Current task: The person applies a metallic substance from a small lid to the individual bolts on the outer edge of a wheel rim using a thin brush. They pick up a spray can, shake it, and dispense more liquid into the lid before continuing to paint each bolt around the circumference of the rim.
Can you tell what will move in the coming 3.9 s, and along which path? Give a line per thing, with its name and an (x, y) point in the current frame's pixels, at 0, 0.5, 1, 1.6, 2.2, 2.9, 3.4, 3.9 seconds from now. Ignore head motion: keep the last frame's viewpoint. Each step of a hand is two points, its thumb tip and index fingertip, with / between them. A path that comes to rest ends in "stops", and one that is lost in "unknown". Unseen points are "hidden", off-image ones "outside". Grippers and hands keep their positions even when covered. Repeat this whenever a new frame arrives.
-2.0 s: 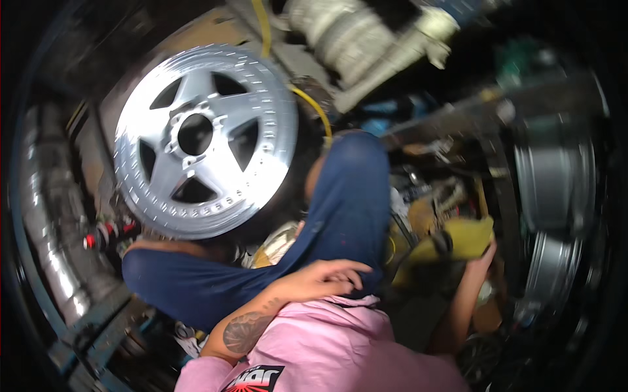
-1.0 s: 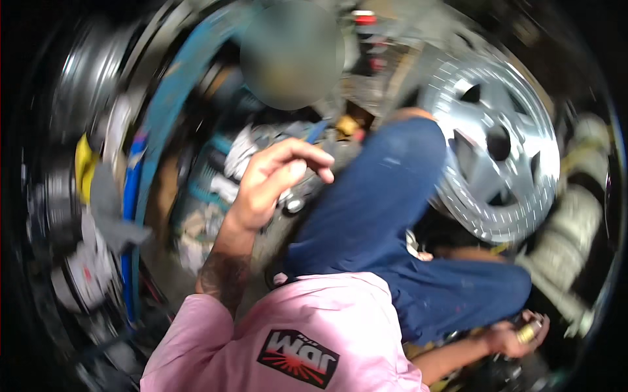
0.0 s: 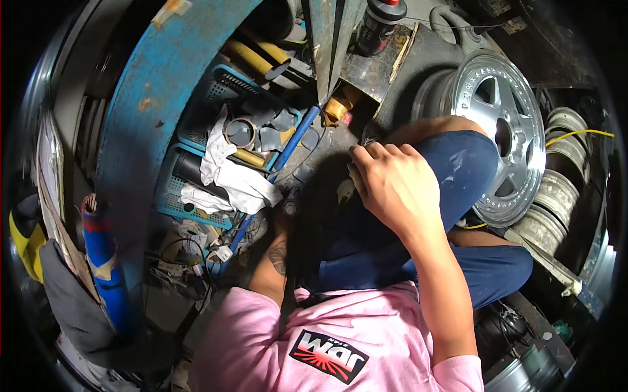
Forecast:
spray can: (361, 169) (359, 179) (308, 239) (515, 309) (462, 345) (443, 348) (458, 341) (455, 338)
small red lid with silver paint: (289, 208) (271, 232) (333, 247) (544, 272) (545, 308) (523, 344) (533, 340) (535, 336)
thin paint brush: hidden hidden hidden (417, 223) (477, 281) (473, 307) stops
left hand: (300, 211)/(292, 201) (284, 230)/(269, 219) (291, 234)/(278, 209) (419, 206)/(427, 214) (498, 270)/(494, 272) (486, 312)/(483, 313) (478, 315)/(480, 318) (476, 319)/(478, 321)
right hand: (365, 168)/(371, 167) (367, 177)/(371, 171) (327, 281)/(324, 209) (491, 322)/(494, 295) (469, 357)/(476, 339) (454, 344)/(460, 345) (462, 328)/(474, 333) (459, 327)/(473, 332)

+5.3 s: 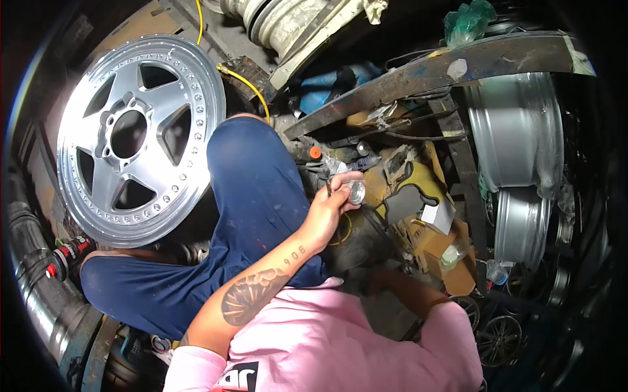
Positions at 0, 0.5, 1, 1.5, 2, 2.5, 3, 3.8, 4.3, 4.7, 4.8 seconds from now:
spray can: (355, 279) (366, 268) (354, 257) (370, 237) (407, 207) (362, 223) (366, 228) (366, 219) hidden hidden hidden
small red lid with silver paint: (354, 191) (348, 188) (348, 189) (346, 184) (350, 190) (349, 189) (350, 191) (347, 189) (340, 188) stops
thin paint brush: (329, 189) (319, 187) (323, 185) (321, 184) (322, 192) (324, 189) (330, 190) (323, 190) (308, 183) stops
left hand: (349, 188)/(360, 176) (339, 183)/(352, 172) (343, 186)/(353, 173) (340, 183)/(350, 170) (342, 188)/(358, 174) (345, 187)/(355, 174) (349, 191)/(357, 176) (345, 188)/(354, 173) (332, 186)/(338, 170) stops
right hand: (367, 264)/(358, 247) (385, 240)/(373, 227) (403, 206)/(391, 204) (392, 203)/(379, 205) (435, 188)/(421, 186) (349, 209)/(376, 183) (349, 214)/(363, 188) (352, 214)/(369, 184) unknown

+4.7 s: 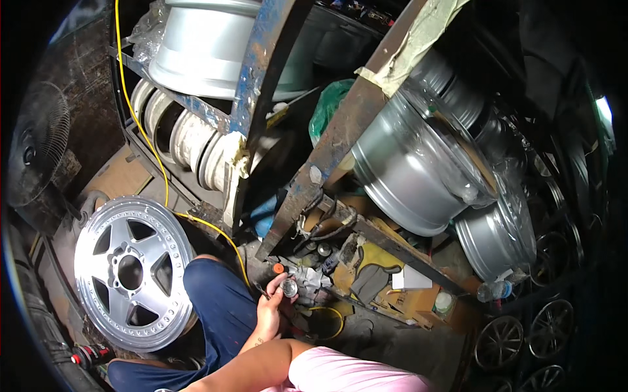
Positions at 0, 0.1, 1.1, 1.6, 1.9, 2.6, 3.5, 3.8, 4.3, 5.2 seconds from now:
spray can: hidden hidden (219, 379) (314, 319) (327, 316) (323, 316) (359, 322) (343, 326) (324, 312) (322, 309)
small red lid with silver paint: (289, 288) (291, 289) (302, 284) (297, 281) (302, 292) (299, 291) (297, 288) (290, 288) (296, 289) (300, 292)
thin paint brush: (264, 292) (266, 294) (269, 290) (270, 289) (278, 294) (283, 295) (277, 295) (272, 294) (282, 295) (286, 294)
left hand: (280, 288)/(284, 275) (282, 290)/(286, 276) (292, 283)/(298, 272) (284, 281)/(289, 269) (294, 292)/(302, 280) (296, 292)/(304, 281) (289, 290)/(296, 277) (287, 287)/(293, 275) (292, 291)/(298, 279) (297, 293)/(304, 281)

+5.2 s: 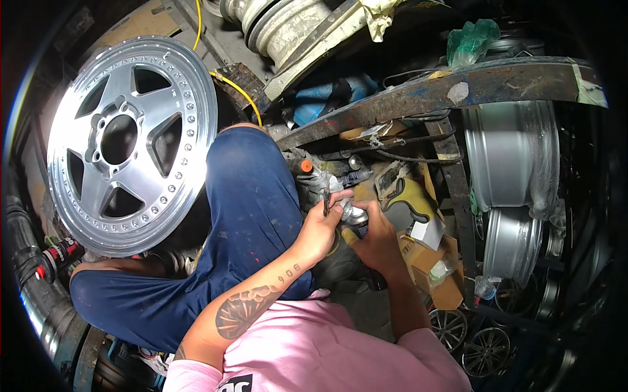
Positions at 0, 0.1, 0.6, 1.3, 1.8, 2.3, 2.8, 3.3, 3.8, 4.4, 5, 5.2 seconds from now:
spray can: (363, 238) (362, 238) (365, 241) (359, 251) (356, 252) (351, 252) (369, 220) (382, 242) (383, 240) (391, 237) (379, 236) (376, 239)
small red lid with silver paint: (343, 208) (342, 208) (344, 207) (337, 202) (333, 199) (338, 200) (343, 205) (343, 204) (345, 204) (344, 202) (339, 197) (345, 201)
thin paint brush: (326, 205) (325, 205) (324, 204) (314, 203) (309, 200) (316, 200) (325, 203) (324, 201) (326, 202) (325, 203) (317, 198) (324, 199)
left hand: (341, 208)/(352, 196) (342, 208)/(352, 196) (342, 207)/(354, 196) (336, 204)/(347, 190) (332, 201)/(340, 185) (336, 204)/(346, 187) (340, 205)/(350, 190) (341, 205)/(351, 189) stops
right hand: (347, 231)/(359, 207) (346, 231)/(359, 207) (348, 231)/(361, 207) (376, 229)/(373, 225) (364, 230)/(360, 224) (362, 212)/(362, 204) (352, 221)/(359, 197) (353, 223)/(359, 196) (357, 225)/(361, 196) (387, 230)/(382, 218) (359, 219)/(372, 192) (353, 218)/(363, 192)

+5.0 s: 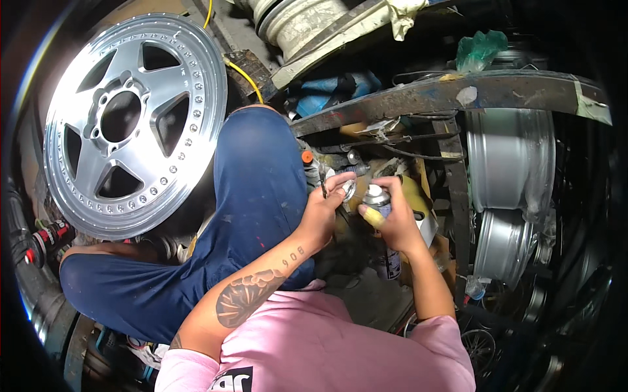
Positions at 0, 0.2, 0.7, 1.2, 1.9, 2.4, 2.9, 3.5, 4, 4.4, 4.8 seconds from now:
spray can: (383, 230) (380, 233) (385, 236) (386, 237) (383, 238) (341, 208) (371, 162) hidden hidden hidden hidden
small red lid with silver paint: (346, 189) (352, 194) (353, 194) (353, 195) (351, 196) (338, 192) (341, 189) (282, 178) (128, 222) (137, 217) (153, 211)
thin paint brush: (324, 189) (331, 191) (333, 191) (332, 191) (330, 194) (313, 205) (316, 205) (241, 219) (216, 250) (232, 225) (205, 225)
left hand: (346, 194)/(358, 179) (350, 195)/(362, 180) (350, 195)/(363, 180) (351, 194)/(363, 181) (349, 195)/(362, 183) (330, 192)/(336, 173) (333, 186)/(339, 170) (248, 183)/(272, 141) (112, 241)/(111, 196) (125, 235)/(123, 195) (136, 234)/(140, 186)
right hand: (365, 212)/(379, 187) (359, 211)/(370, 186) (359, 216)/(370, 187) (360, 215)/(371, 187) (359, 215)/(369, 189) (335, 202)/(348, 193) (351, 188)/(362, 178) (270, 255)/(280, 238) (248, 268)/(256, 251) (241, 252)/(233, 223) (216, 251)/(216, 219)

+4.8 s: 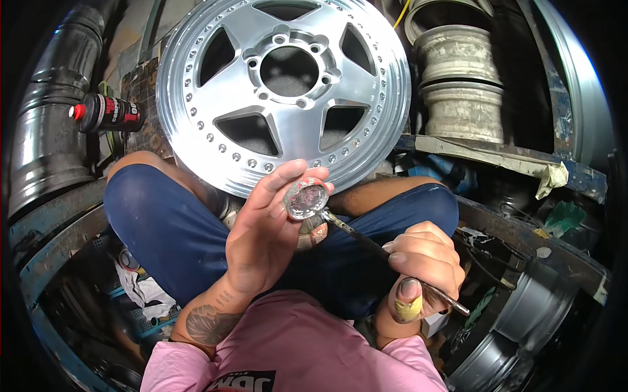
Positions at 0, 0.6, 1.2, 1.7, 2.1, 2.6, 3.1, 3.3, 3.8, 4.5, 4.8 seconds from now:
small red lid with silver paint: (306, 199) (309, 207) (309, 206) (310, 206) (313, 207) (306, 202) (285, 182) (287, 178) (275, 167) stops
thin paint brush: (392, 260) (390, 258) (389, 259) (388, 260) (386, 256) (398, 250) (418, 185) (413, 181) (405, 176) stops
left hand: (273, 209)/(297, 161) (284, 211)/(310, 173) (285, 211)/(309, 176) (286, 210)/(309, 176) (289, 214)/(314, 182) (279, 201)/(308, 174) (254, 185)/(278, 156) (255, 179)/(278, 151) (245, 168)/(264, 142) (243, 171)/(263, 145) (243, 171)/(261, 146)
right hand: (405, 290)/(398, 257) (401, 289)/(397, 257) (407, 292)/(403, 260) (407, 291)/(404, 261) (400, 289)/(398, 258) (424, 282)/(417, 252) (437, 183)/(430, 176) (427, 178)/(412, 168) (405, 166)/(399, 168) (401, 164)/(397, 165) (398, 164)/(395, 166)

